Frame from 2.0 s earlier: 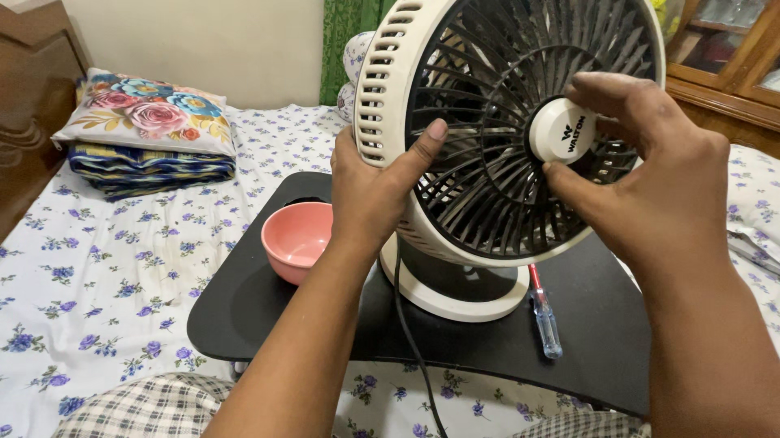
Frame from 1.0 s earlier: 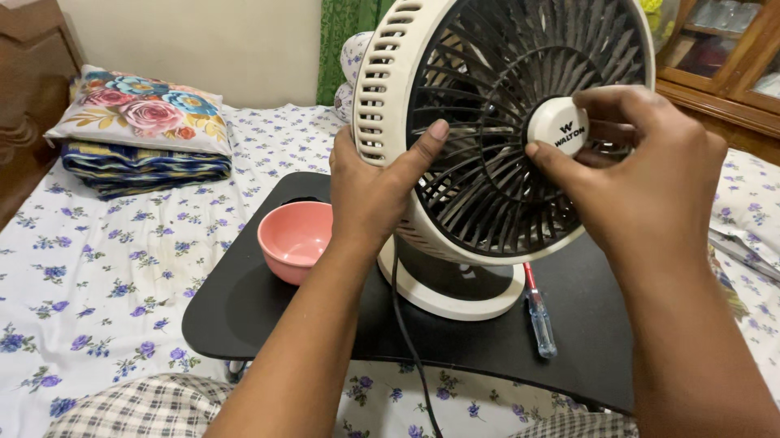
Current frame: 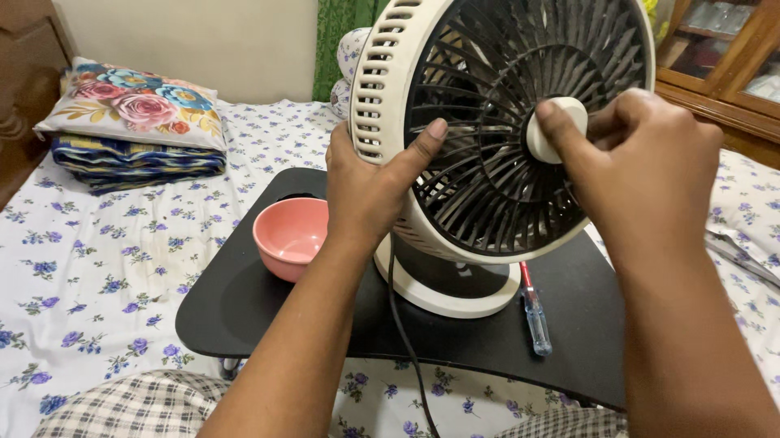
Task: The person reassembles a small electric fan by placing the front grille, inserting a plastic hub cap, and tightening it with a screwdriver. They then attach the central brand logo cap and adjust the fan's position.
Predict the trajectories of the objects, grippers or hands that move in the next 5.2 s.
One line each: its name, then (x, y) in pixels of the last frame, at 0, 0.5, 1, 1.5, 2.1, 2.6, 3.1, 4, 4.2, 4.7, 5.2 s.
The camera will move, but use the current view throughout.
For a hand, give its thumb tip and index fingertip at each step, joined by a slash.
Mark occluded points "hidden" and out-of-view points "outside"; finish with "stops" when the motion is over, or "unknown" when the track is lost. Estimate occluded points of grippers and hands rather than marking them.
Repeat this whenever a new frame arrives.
right hand: (540, 105)/(587, 133) (612, 99)/(611, 167) (613, 121)/(582, 201) (530, 146)/(585, 123) (530, 134)/(572, 112) (521, 136)/(577, 136) (529, 137)/(597, 73) (528, 113)/(572, 128) (527, 116)/(582, 114) (530, 124)/(577, 100) (535, 144)/(569, 100)

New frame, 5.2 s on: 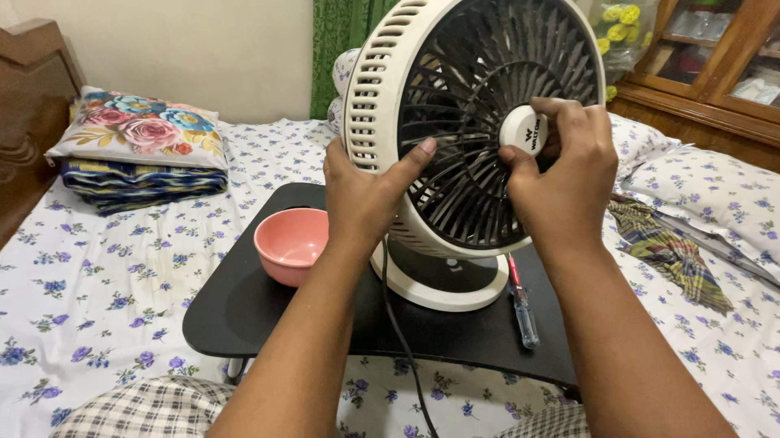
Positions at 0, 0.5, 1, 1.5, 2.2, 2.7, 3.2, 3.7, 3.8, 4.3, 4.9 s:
right hand: (510, 151)/(537, 111) (530, 149)/(507, 123) (509, 160)/(529, 107) (506, 159)/(542, 108) (518, 165)/(540, 109) (522, 135)/(561, 81) (511, 153)/(559, 129) (505, 153)/(552, 146) (512, 131)/(550, 154) (503, 136)/(546, 149) (502, 133)/(547, 134)

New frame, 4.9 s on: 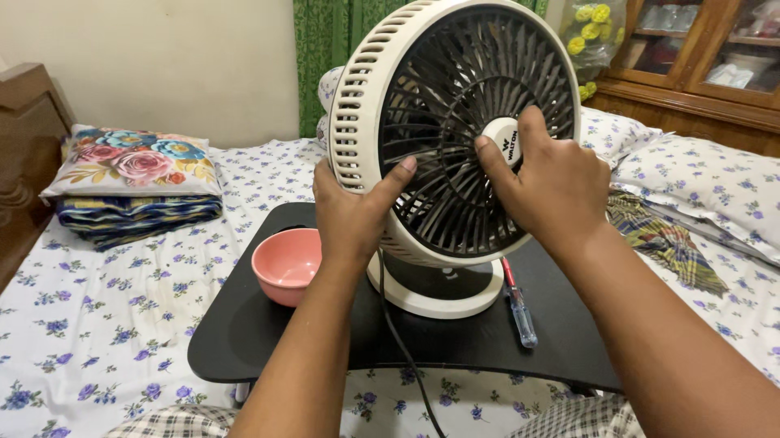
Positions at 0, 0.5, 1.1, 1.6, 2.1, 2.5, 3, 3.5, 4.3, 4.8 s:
white and black table fan: (455, 146) (455, 153) (466, 152) (463, 163) (467, 173) stops
round white logo cap: (502, 144) (472, 184) stops
black power cord: (408, 358) (408, 358) (408, 358) (408, 358) (448, 378) (506, 367) (584, 340) (637, 231) (542, 346) (525, 328)
screwdriver with clear blue handle and red shaft: (518, 305) (518, 305) (518, 305) (518, 305) (518, 305) (518, 305) (518, 305) (518, 305) (518, 305) (500, 309)
left hand: (410, 162)/(360, 155) (393, 161)/(359, 151) (373, 169)/(355, 132) (368, 175)/(359, 142) (397, 284)/(370, 278) (434, 292)/(440, 280) (485, 275)/(486, 273) (468, 284)/(460, 284) (406, 315)/(408, 310) (408, 315)/(401, 309)
right hand: (482, 142)/(525, 138) (581, 108)/(584, 136) (562, 173)/(577, 153) (565, 196)/(598, 169) (446, 390)/(461, 366) (465, 324)/(468, 319) (525, 313)/(525, 308) (713, 166)/(730, 157) (544, 294)/(567, 266) (530, 299)/(519, 285)

